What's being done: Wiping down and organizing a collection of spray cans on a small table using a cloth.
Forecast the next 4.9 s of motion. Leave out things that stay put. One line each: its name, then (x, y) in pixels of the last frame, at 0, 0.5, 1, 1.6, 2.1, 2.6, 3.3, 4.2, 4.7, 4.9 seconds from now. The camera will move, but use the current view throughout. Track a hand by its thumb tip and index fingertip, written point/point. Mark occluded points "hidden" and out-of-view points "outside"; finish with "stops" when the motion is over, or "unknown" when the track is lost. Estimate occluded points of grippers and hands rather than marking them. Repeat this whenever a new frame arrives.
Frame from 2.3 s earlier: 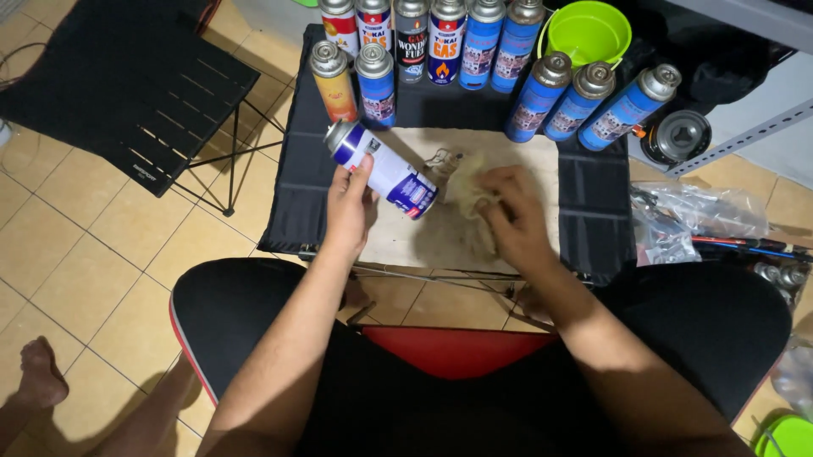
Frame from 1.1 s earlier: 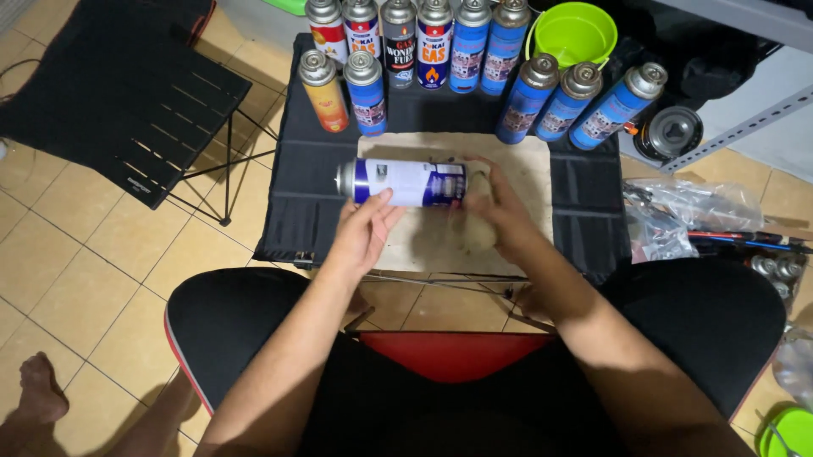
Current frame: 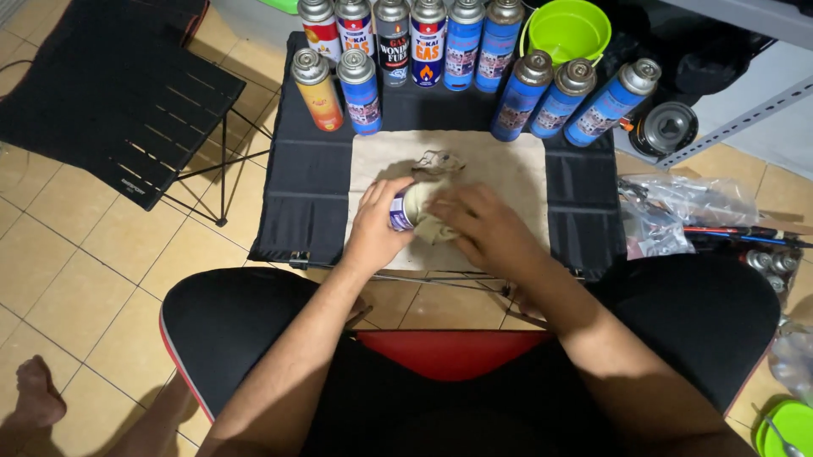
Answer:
white and navy Tokai gas can: (400, 211) (412, 223) (389, 215) (380, 206) (399, 210) (397, 204) (363, 203) (383, 219) (401, 216) (411, 227)
beige wiping rag: (432, 211) (438, 216) (443, 212) (441, 197) (442, 204) (472, 189) (401, 222) (419, 228) (439, 234) (445, 202)
left hand: (411, 232)/(413, 183) (423, 249)/(426, 200) (413, 234)/(420, 193) (404, 227)/(413, 183) (426, 226)/(420, 182) (400, 188)/(384, 173) (330, 172)/(367, 167) (387, 195)/(376, 172) (390, 179)/(382, 166) (401, 183)/(393, 167)
right hand: (453, 230)/(430, 208) (441, 225)/(444, 212) (454, 222)/(447, 219) (447, 208)/(441, 199) (444, 204)/(438, 179) (487, 180)/(501, 147) (385, 251)/(404, 191) (405, 265)/(425, 205) (400, 223)/(414, 216) (421, 200)/(425, 208)

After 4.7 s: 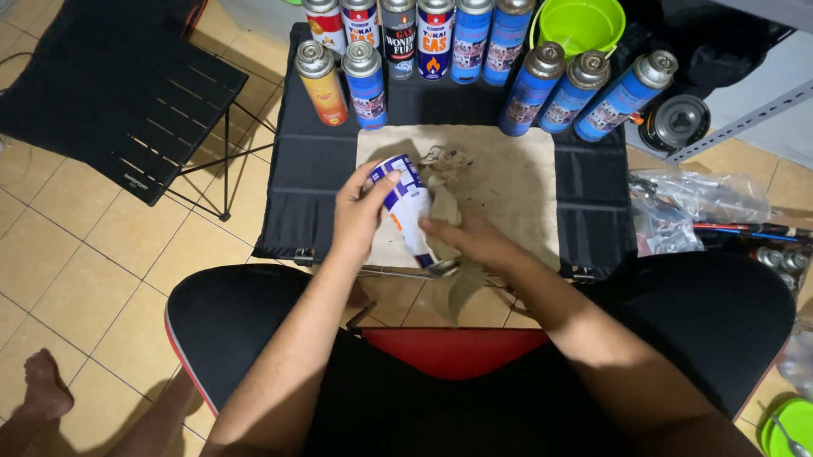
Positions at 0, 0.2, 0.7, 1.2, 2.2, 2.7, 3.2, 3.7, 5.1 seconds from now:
white and navy Tokai gas can: (409, 213) (419, 224) (411, 228) (360, 200) (402, 229) (350, 195) (377, 207) (427, 217) (411, 237)
beige wiping rag: (447, 231) (454, 198) (432, 196) (397, 241) (417, 198) (401, 246) (400, 232) (454, 186) (457, 217)
left hand: (398, 175)/(390, 162) (409, 179)/(400, 162) (403, 174)/(404, 178) (323, 157)/(354, 163) (370, 175)/(396, 176) (305, 153)/(339, 160) (340, 165)/(389, 172) (438, 203)/(429, 169) (443, 263)/(436, 202)
right hand: (409, 220)/(422, 212) (430, 196)/(433, 205) (421, 212)/(449, 170) (408, 264)/(387, 224) (419, 221)/(414, 181) (419, 258)/(399, 239) (402, 260)/(388, 203) (445, 207)/(453, 178) (456, 230)/(441, 195)

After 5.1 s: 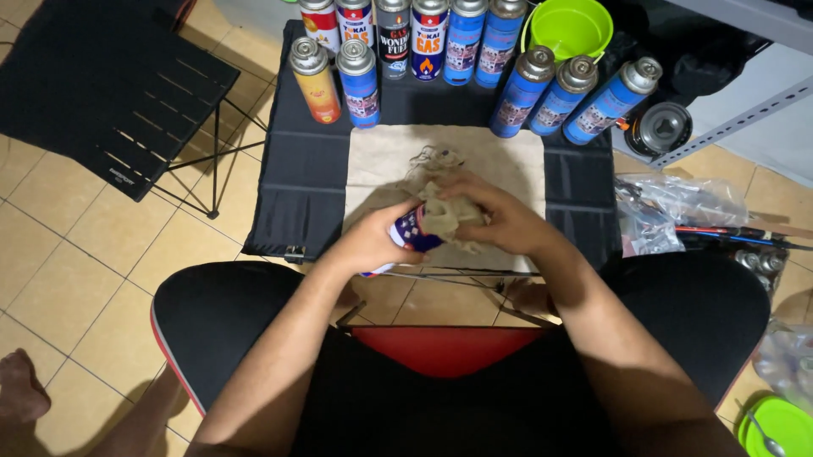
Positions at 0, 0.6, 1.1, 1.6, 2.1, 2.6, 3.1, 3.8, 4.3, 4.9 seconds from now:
white and navy Tokai gas can: (405, 236) (416, 229) (398, 226) (399, 215) (395, 204) (401, 221) (395, 213) (435, 186) (425, 208) (414, 212)
beige wiping rag: (451, 217) (451, 210) (452, 209) (461, 195) (429, 216) (437, 215) (437, 215) (480, 196) (469, 211) (457, 206)
left hand: (436, 262)/(430, 203) (435, 253)/(427, 199) (426, 248)/(432, 198) (425, 236)/(426, 183) (392, 194)/(377, 168) (396, 213)/(405, 187) (386, 187)/(367, 147) (355, 173)/(368, 159) (377, 177)/(427, 181) (363, 164)/(363, 151)
right hand: (450, 230)/(435, 195) (446, 204)/(459, 200) (460, 232)/(451, 231) (476, 174)/(468, 170) (421, 234)/(424, 184) (395, 261)/(421, 205) (407, 260)/(426, 204) (427, 223)/(456, 181) (458, 221)/(440, 223) (417, 240)/(435, 212)

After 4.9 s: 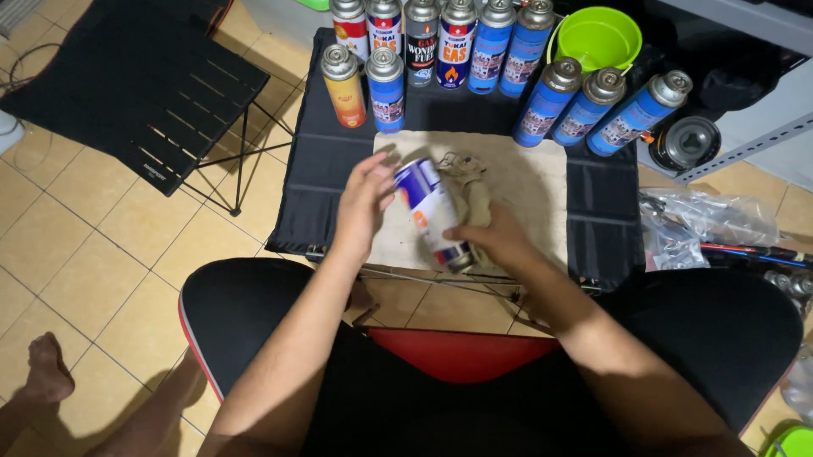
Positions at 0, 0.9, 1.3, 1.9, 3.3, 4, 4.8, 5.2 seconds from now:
white and navy Tokai gas can: (433, 215) (411, 189) (422, 206) (448, 230) (462, 209) (395, 173) (395, 178) (421, 201)
beige wiping rag: (476, 211) (459, 204) (448, 205) (475, 194) (509, 181) (448, 251) (446, 217) (456, 207)
left hand: (385, 167)/(386, 154) (404, 178)/(379, 174) (438, 202)/(411, 188) (464, 248)/(453, 200) (443, 202)/(440, 195) (384, 167)/(400, 158) (383, 162)/(388, 154) (415, 169)/(422, 166)
right hand: (435, 242)/(454, 216) (454, 238)/(463, 187) (439, 250)/(449, 183) (474, 183)/(487, 179) (495, 167)/(498, 161) (443, 238)/(438, 220) (453, 224)/(441, 216) (454, 211)/(441, 183)

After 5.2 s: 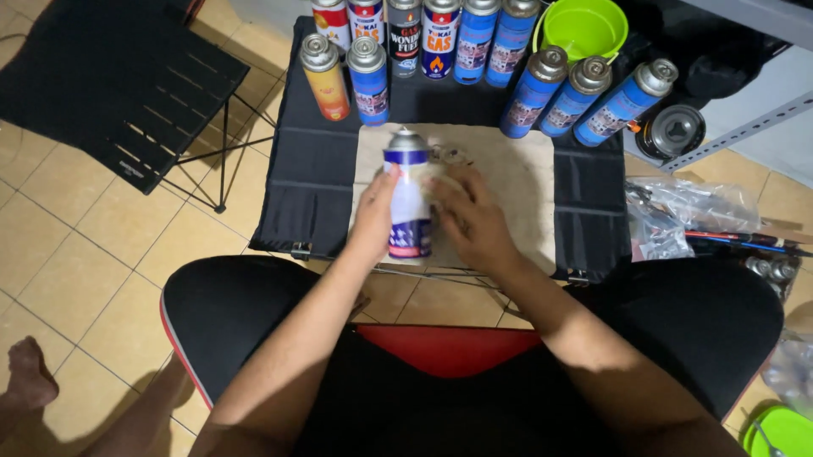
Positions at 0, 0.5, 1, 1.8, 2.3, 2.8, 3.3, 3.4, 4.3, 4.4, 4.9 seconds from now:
white and navy Tokai gas can: (408, 197) (403, 197) (381, 183) (397, 196) (387, 194) (408, 208) (363, 184) (366, 181) (398, 183) (397, 178) (370, 166)
beige wiping rag: (443, 203) (448, 181) (428, 236) (462, 203) (411, 250) (438, 206) (441, 234) (427, 228) (451, 222) (455, 221) (461, 215)
left hand: (400, 165)/(409, 161) (393, 161)/(411, 167) (370, 158)/(379, 155) (383, 163)/(396, 170) (379, 159)/(384, 164) (380, 179)/(400, 187) (334, 150)/(365, 157) (329, 152)/(364, 159) (390, 167)/(392, 177) (390, 163)/(383, 168) (382, 158)/(354, 139)
right hand: (441, 207)/(427, 178) (460, 184)/(451, 154) (436, 229)/(425, 225) (458, 201)/(448, 184) (416, 257)/(407, 255) (436, 218)/(424, 201) (440, 228)/(425, 217) (435, 230)/(423, 213) (451, 195)/(458, 186) (451, 196)/(465, 183) (471, 187)/(469, 175)

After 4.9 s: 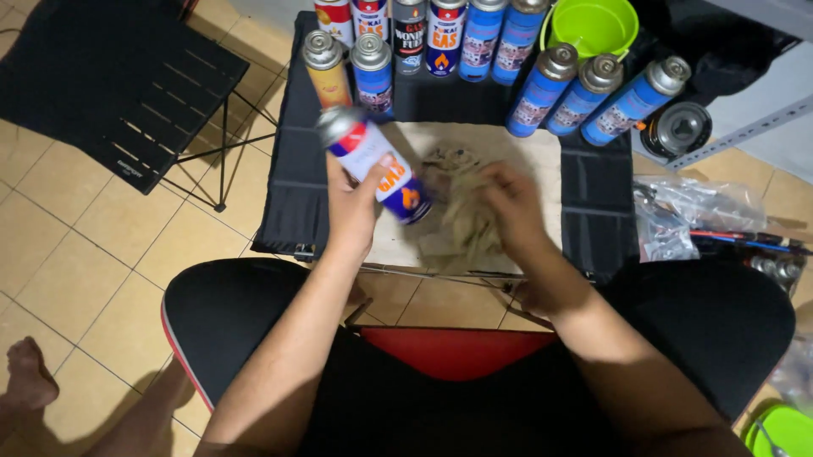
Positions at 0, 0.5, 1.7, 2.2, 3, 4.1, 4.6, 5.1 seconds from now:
white and navy Tokai gas can: (376, 166) (431, 233) (439, 225) (444, 199) (441, 206) (423, 187) (419, 187) (442, 189)
beige wiping rag: (469, 216) (460, 191) (452, 186) (498, 196) (498, 214) (483, 225) (472, 219) (503, 221)
left hand: (389, 158)/(359, 139) (451, 187)/(444, 167) (464, 246)/(442, 188) (460, 221)/(437, 171) (410, 181)/(421, 166) (441, 200)/(402, 162) (436, 198)/(395, 163) (455, 201)/(422, 153)
right hand: (478, 187)/(476, 175) (462, 196)/(458, 163) (454, 199)/(451, 181) (533, 140)/(510, 146) (452, 190)/(443, 179) (498, 185)/(497, 175) (491, 188)/(488, 180) (421, 226)/(444, 172)

